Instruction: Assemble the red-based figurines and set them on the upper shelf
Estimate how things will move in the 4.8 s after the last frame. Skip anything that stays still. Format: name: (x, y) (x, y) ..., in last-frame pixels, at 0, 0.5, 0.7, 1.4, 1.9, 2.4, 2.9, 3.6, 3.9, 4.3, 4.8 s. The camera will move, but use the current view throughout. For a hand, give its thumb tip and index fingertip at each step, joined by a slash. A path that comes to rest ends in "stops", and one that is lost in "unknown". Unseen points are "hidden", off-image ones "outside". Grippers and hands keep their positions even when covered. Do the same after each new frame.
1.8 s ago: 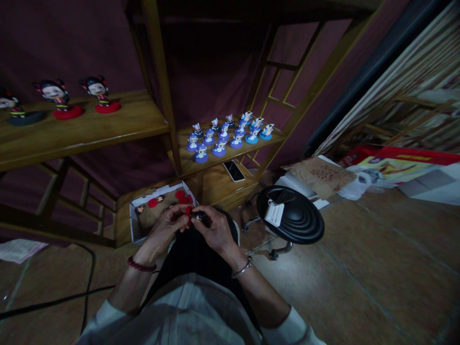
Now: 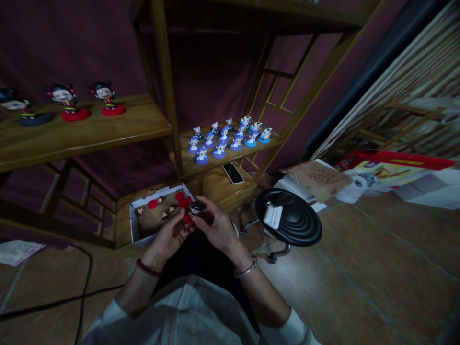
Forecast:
black-haired doll figurine: (195, 208) (191, 205) (191, 205) (183, 198) (170, 188) (156, 180) (141, 169) (116, 141) (103, 122) (101, 106) (98, 104)
round red base: (188, 219) (187, 217) (187, 216) (184, 209) (171, 199) (159, 191) (143, 182) (117, 158) (106, 142) (108, 127) (109, 123)
left hand: (187, 210)/(188, 208) (184, 209)/(187, 209) (184, 209)/(187, 209) (177, 205)/(181, 203) (162, 196)/(169, 194) (146, 188)/(155, 180) (129, 179)/(136, 169) (104, 163)/(110, 147) unknown
right hand: (194, 218)/(193, 198) (194, 215)/(194, 201) (192, 215)/(193, 202) (181, 215)/(185, 196) (166, 205)/(170, 186) (152, 200)/(158, 174) (131, 191)/(136, 172) (108, 170)/(109, 142) (99, 153)/(101, 126) (99, 136)/(102, 110) (100, 129)/(97, 107)

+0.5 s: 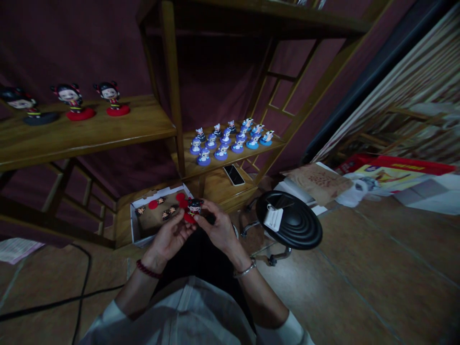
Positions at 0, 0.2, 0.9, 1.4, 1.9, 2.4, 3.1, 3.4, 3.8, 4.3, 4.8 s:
black-haired doll figurine: (193, 206) (193, 206) (186, 199) (173, 188) (160, 181) (146, 169) (122, 142) (111, 123) (109, 107) (106, 105) (110, 106)
round red base: (189, 218) (189, 217) (186, 210) (174, 200) (162, 192) (148, 182) (123, 158) (114, 142) (115, 128) (116, 124) (120, 121)
left hand: (186, 210)/(189, 210) (186, 210)/(189, 210) (179, 206)/(183, 204) (165, 196)/(172, 195) (150, 189)/(159, 181) (134, 180)/(140, 169) (111, 163)/(116, 148) unknown
right hand: (196, 216)/(196, 203) (194, 217)/(195, 203) (184, 215)/(188, 197) (169, 206)/(173, 186) (155, 200)/(161, 174) (136, 191)/(140, 172) (115, 170)/(116, 143) (106, 153)/(109, 127) (106, 136)/(110, 111) (107, 130)/(104, 107) (114, 128)/(109, 104)

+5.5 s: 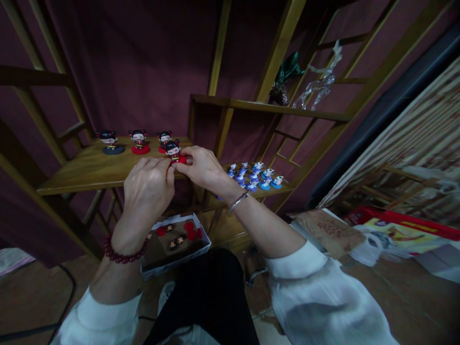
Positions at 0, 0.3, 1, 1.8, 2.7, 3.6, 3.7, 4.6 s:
black-haired doll figurine: (172, 150) (175, 151) (158, 148) (149, 149) (163, 148) (163, 149) (164, 148) (168, 146)
round red base: (179, 160) (179, 160) (163, 158) (153, 160) (165, 158) (165, 160) (166, 159) (171, 158)
left hand: (173, 168)/(172, 163) (173, 166)/(173, 162) (156, 163)/(158, 156) (144, 162)/(147, 156) (159, 162)/(159, 157) (151, 164)/(158, 157) (151, 164)/(158, 157) (160, 163)/(166, 158)
right hand: (174, 164)/(175, 160) (173, 165)/(176, 162) (158, 162)/(162, 161) (151, 162)/(156, 160) (163, 161)/(166, 157) (170, 161)/(169, 150) (171, 162)/(168, 150) (176, 159)/(171, 150)

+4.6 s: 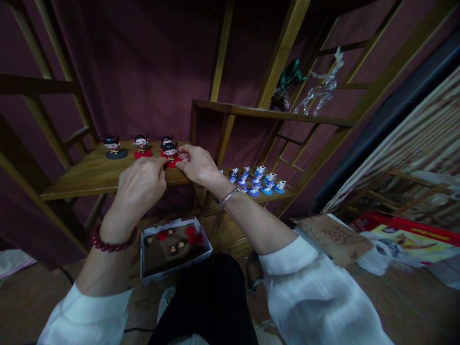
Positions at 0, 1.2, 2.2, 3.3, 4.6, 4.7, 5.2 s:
black-haired doll figurine: (170, 151) (184, 151) (184, 149) (186, 143) stops
round red base: (172, 163) (184, 161) (182, 157) (184, 152) stops
left hand: (162, 168)/(167, 163) (170, 165)/(177, 164) (162, 166)/(171, 161) (163, 163)/(169, 161) (115, 154)/(101, 138) (115, 153)/(95, 131) (126, 150)/(116, 132)
right hand: (178, 164)/(173, 154) (191, 158)/(193, 141) (172, 168)/(175, 167) (175, 158)/(180, 164) (176, 160)/(177, 166) stops

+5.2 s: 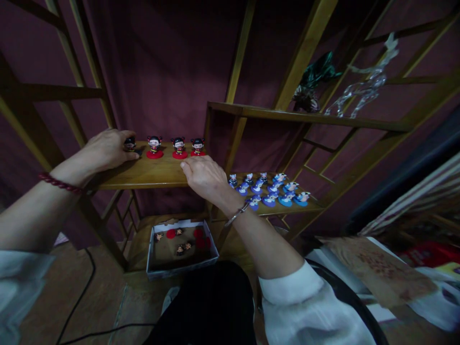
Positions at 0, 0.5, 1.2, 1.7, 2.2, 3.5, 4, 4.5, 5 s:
left hand: (139, 150)/(133, 134) (142, 150)/(137, 137) (138, 151)/(132, 133) (148, 164)/(152, 162) unknown
right hand: (183, 163)/(184, 168) (183, 163)/(184, 168) (183, 163)/(185, 168) (180, 166)/(166, 158) (160, 164)/(153, 162) (159, 162)/(150, 160) (166, 162)/(155, 159) (180, 161)/(173, 155) (182, 160)/(174, 157)

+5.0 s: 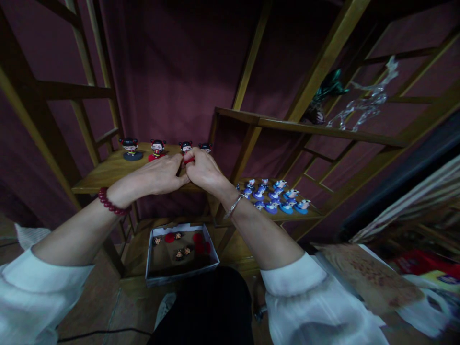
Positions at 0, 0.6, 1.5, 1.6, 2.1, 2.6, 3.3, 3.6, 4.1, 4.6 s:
left hand: (190, 174)/(182, 167) (186, 173)/(179, 166) (186, 171)/(177, 166) (186, 171)/(177, 166) (184, 163)/(184, 162) (199, 167)/(199, 168) (202, 167)/(200, 167) stops
right hand: (191, 164)/(183, 161) (192, 164)/(184, 160) (206, 164)/(200, 154) (205, 163)/(201, 155) (207, 161)/(203, 154) stops

